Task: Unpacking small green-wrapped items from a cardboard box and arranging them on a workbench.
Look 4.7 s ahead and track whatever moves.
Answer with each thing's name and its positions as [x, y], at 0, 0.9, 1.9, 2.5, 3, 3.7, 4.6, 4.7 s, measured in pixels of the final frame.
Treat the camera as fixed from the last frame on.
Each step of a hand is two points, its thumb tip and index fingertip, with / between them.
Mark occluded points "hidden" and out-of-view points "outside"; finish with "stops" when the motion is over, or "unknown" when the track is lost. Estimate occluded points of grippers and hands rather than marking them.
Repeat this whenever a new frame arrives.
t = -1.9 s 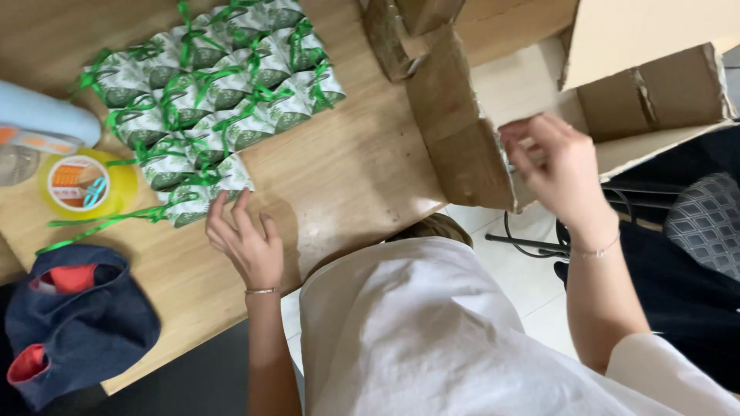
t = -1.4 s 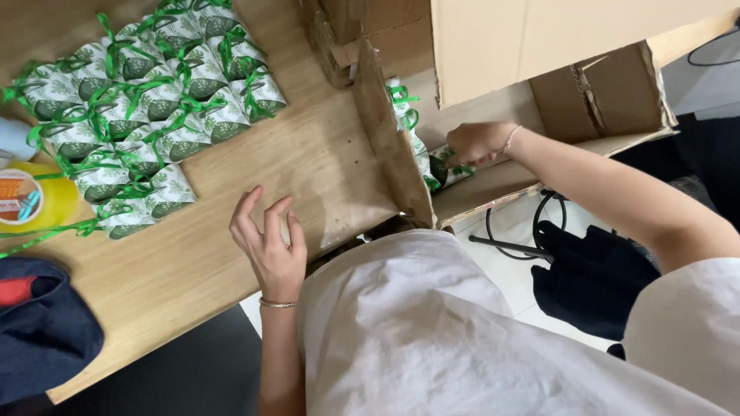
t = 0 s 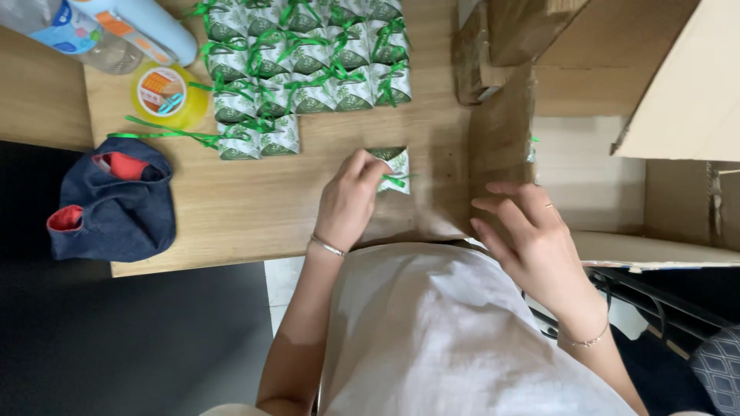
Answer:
green and white ribboned gift box: [391, 170] [324, 129] [309, 128] stops
green and white ribboned gift box: hidden hidden [505, 219] [502, 220] [552, 234] [366, 158] [361, 122] [360, 123]
left hand: [375, 180]/[386, 173] [317, 134]/[321, 123] [388, 211]/[388, 203] [420, 211]/[420, 205] [527, 259]/[529, 182] [361, 183]/[362, 149] [359, 138]/[355, 107] [358, 139]/[353, 106]
right hand: [476, 227]/[481, 208] [424, 210]/[427, 196] [503, 196]/[512, 195] [516, 212]/[529, 204] [587, 242]/[609, 220] [380, 203]/[379, 177] [582, 192]/[587, 176] [576, 187]/[589, 163]

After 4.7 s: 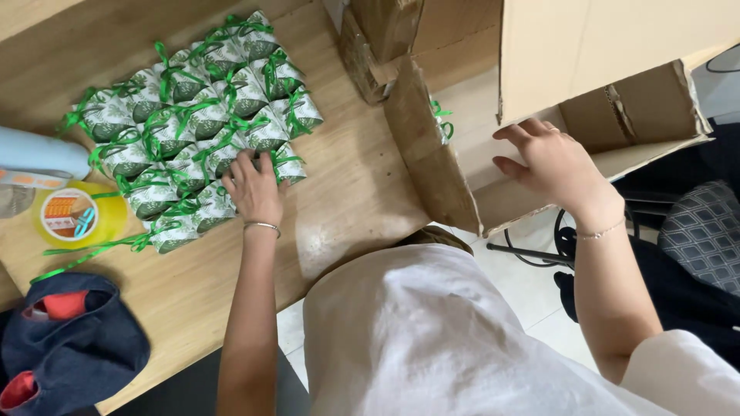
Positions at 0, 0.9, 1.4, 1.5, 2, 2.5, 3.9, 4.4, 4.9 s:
green and white ribboned gift box: [283, 166] [270, 175] stops
green and white ribboned gift box: hidden [438, 170] [490, 189] [483, 206] [343, 219] [313, 144] [307, 156] stops
green and white ribboned gift box: hidden [434, 124] [434, 124] [434, 124] hidden hidden [415, 122] [479, 157] [462, 215]
left hand: [288, 182]/[268, 155] [366, 235]/[351, 215] [487, 255]/[467, 190] [489, 262]/[475, 186] [346, 241]/[329, 195] [311, 162]/[302, 126] [357, 246]/[356, 231] [394, 210]/[393, 196] [464, 260]/[455, 211]
right hand: [498, 155]/[499, 129] [435, 159]/[443, 156] [520, 202]/[537, 180] [514, 220]/[524, 195] [370, 241]/[368, 220] [441, 198]/[443, 182] [406, 130]/[414, 126] [511, 140]/[505, 131] [496, 219]/[502, 200]

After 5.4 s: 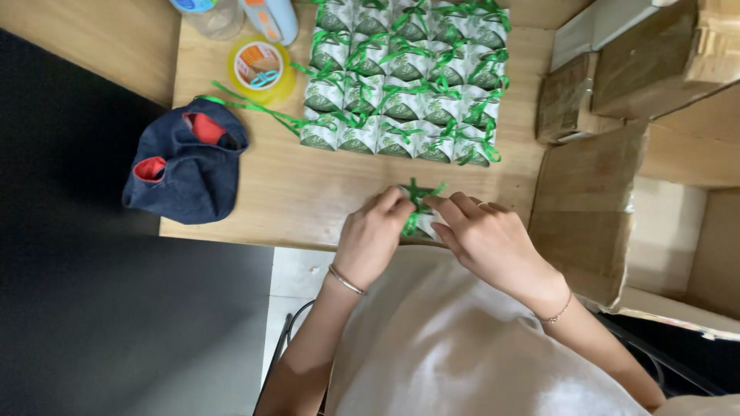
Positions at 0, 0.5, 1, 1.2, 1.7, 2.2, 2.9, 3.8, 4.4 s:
green and white ribboned gift box: [419, 211] [317, 160] [322, 157] [339, 145] stops
large cardboard box with hinged lid: [659, 231] [659, 231] [659, 231] [659, 231] [659, 231] [658, 237] [631, 211] [631, 208] [647, 200]
left hand: [399, 221]/[411, 210] [298, 167]/[310, 158] [304, 162]/[314, 156] [321, 198]/[306, 163] [615, 273]/[660, 214] outside [689, 233]/[663, 224] [696, 269]/[675, 250] [671, 268]/[671, 249]
right hand: [437, 229]/[437, 207] [433, 233]/[432, 200] [423, 236]/[425, 207] [439, 239]/[442, 212] outside outside outside outside outside

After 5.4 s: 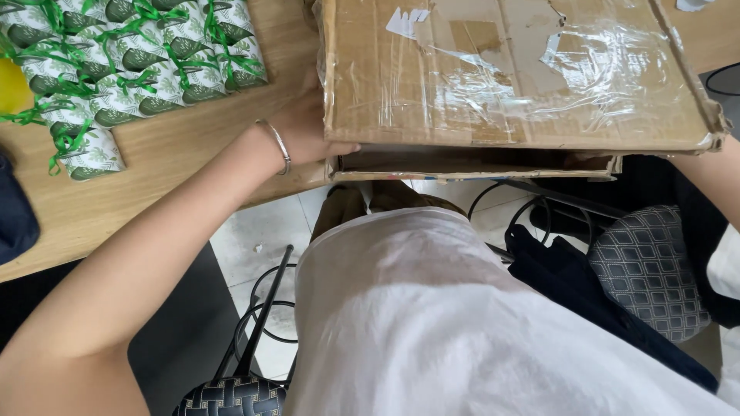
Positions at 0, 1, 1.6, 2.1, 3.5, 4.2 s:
large cardboard box with hinged lid: [497, 75] [472, 84] [471, 85] [516, 58] [493, 65] [482, 92]
left hand: [356, 149]/[371, 115] [324, 140]/[342, 120] [549, 205]/[620, 93] [717, 143]/outside [598, 167]/[683, 120] [366, 167]/[344, 137]
right hand: [678, 141]/[675, 76] [626, 165]/[611, 103] [592, 83]/[566, 95] [551, 63]/[552, 81] [537, 91]/[552, 57] [576, 200]/[578, 186]

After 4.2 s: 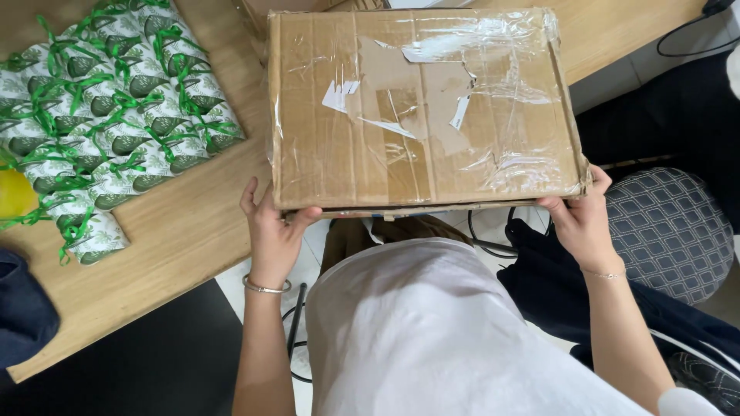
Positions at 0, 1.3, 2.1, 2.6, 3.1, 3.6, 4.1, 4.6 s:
large cardboard box with hinged lid: [422, 113] [441, 151] [321, 363] [298, 300] [277, 330] [252, 315] [234, 308] [234, 304]
left hand: [321, 209]/[297, 184] [316, 173]/[292, 152] outside [235, 406]/[257, 392] [215, 376]/[238, 364] [207, 373]/[227, 366] [241, 352]/[259, 362] [253, 338]/[261, 351]
right hand: [537, 197]/[537, 183] [567, 108]/[548, 106] [318, 315]/[287, 271] unknown

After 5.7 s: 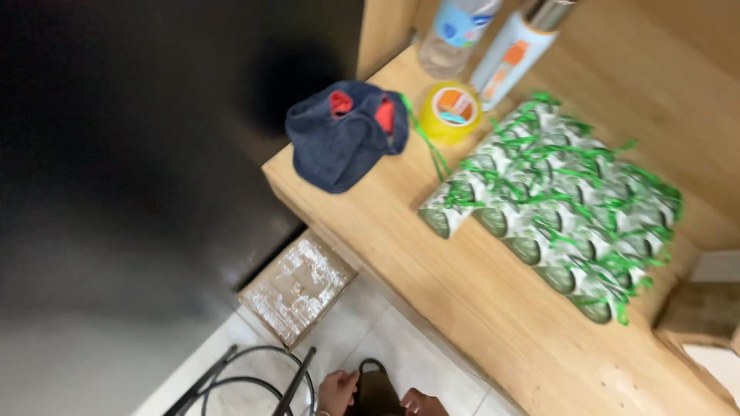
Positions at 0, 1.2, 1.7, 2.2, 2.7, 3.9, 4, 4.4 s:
small teal box cutter: [453, 118] [453, 118] [453, 118] [453, 118] [453, 118] [438, 139] [466, 122] outside
left hand: [358, 376]/[353, 387] outside outside outside outside/[557, 392] [425, 137]/[432, 129] [453, 139]/[452, 128] outside
right hand: [405, 408]/[405, 404] outside outside outside outside outside outside outside

